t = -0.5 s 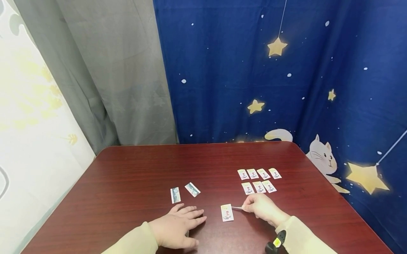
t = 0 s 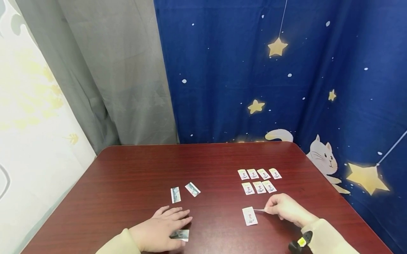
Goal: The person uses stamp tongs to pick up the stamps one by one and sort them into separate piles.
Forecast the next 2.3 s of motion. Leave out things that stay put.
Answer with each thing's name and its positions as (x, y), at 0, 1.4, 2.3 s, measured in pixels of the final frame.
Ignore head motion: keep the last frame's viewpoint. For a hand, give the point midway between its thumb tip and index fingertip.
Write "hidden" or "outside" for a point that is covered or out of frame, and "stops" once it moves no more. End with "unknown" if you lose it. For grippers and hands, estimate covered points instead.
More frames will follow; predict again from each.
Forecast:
metal stamp tongs: (260, 210) (295, 186) (275, 171)
yellow and white stamp with a figure: (250, 216) (286, 188) (281, 186)
left hand: (185, 231) (172, 224) (165, 221)
right hand: (263, 213) (297, 190) (276, 177)

